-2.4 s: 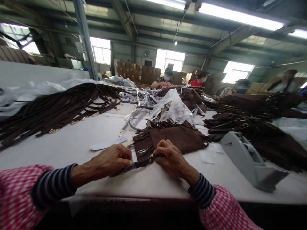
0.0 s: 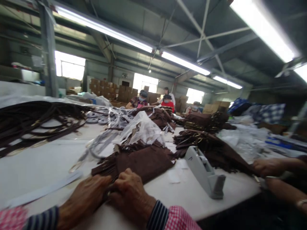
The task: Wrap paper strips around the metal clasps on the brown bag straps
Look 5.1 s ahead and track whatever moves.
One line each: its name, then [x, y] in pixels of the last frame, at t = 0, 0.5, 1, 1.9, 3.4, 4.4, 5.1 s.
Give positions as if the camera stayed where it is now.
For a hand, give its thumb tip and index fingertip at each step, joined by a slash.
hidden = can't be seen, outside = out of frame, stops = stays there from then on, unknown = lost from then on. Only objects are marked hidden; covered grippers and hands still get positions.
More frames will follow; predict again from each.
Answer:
right hand: [110, 196]/[113, 191] [110, 191]/[115, 184] [112, 188]/[112, 187] [112, 199]/[116, 197] [115, 197]/[116, 197] unknown

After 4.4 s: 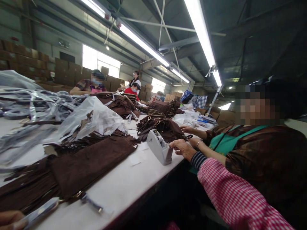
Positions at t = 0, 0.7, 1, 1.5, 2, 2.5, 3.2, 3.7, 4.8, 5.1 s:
brown fringed bag with strap: hidden hidden [80, 166] [75, 166] [76, 166] [81, 163] [80, 162] [83, 160] [85, 162] [88, 164]
white paper strip: hidden hidden [37, 215] [33, 216] [35, 216] [28, 213] outside [17, 222] outside outside
piece of clear tape: hidden [176, 165] [127, 171] [42, 214] [38, 217] [30, 213] hidden hidden hidden hidden

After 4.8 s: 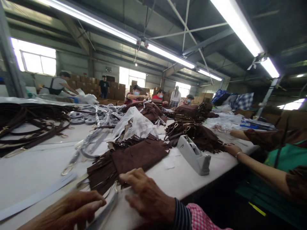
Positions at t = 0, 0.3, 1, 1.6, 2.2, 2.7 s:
brown fringed bag with strap: [134, 158] [134, 160] [143, 166] [130, 153] [130, 152] [127, 153]
left hand: [103, 200]/[101, 210] [103, 162]/[103, 160] unknown
right hand: [130, 193]/[122, 176] [160, 164]/[155, 161] [149, 165]/[148, 165] [177, 148]/[175, 144] [171, 144]/[170, 143] [169, 146]/[169, 150]

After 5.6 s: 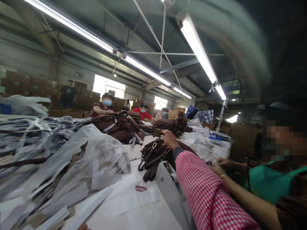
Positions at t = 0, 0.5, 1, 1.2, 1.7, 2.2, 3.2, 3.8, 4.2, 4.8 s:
brown fringed bag with strap: hidden [167, 147] [138, 129] [85, 152] outside outside [67, 154] outside outside outside
white paper strip: hidden hidden hidden hidden hidden hidden [149, 224] [149, 224] [149, 224] [149, 216]
right hand: [160, 136]/[162, 133] [158, 137]/[160, 135] [153, 112]/[152, 111] [115, 120]/[115, 119] outside outside [134, 168]/[138, 163] outside [156, 215]/[156, 216] [153, 201]/[156, 205]

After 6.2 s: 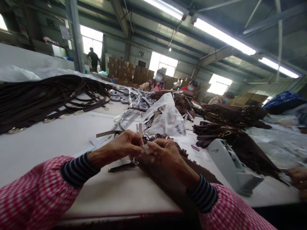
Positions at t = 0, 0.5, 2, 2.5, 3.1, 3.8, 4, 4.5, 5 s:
brown fringed bag with strap: [175, 176] [176, 165] [177, 165] [182, 168] [184, 168] stops
white paper strip: [145, 151] [123, 147] [121, 159] [127, 158] [133, 167] [141, 161] [142, 160] [142, 159] [124, 169]
left hand: [147, 152]/[142, 151] [127, 145]/[123, 152] [125, 161]/[123, 166] [129, 162]/[127, 167] [142, 160]/[137, 168] [136, 161]/[132, 169] [142, 154]/[138, 160] [146, 154]/[140, 158] [139, 160]/[133, 169]
right hand: [148, 143]/[149, 153] [126, 169]/[127, 168] [129, 165]/[126, 165] [147, 170]/[145, 161] [150, 165]/[147, 163] [150, 166]/[148, 162] [150, 165]/[149, 161] [146, 165]/[144, 162] [139, 164]/[141, 165]

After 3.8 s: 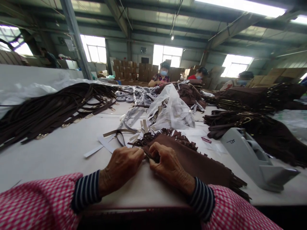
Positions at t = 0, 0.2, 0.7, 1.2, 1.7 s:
white paper strip: [144, 157] [144, 156] [144, 155] [128, 165] [136, 159]
left hand: [140, 156]/[137, 164] [145, 150]/[142, 156] [149, 149]/[144, 153] [142, 155]/[137, 165] [141, 157]/[138, 161]
right hand: [154, 161]/[151, 157] [154, 160]/[152, 156] [151, 160]/[148, 157] [144, 159]/[146, 161] [141, 161]/[141, 160]

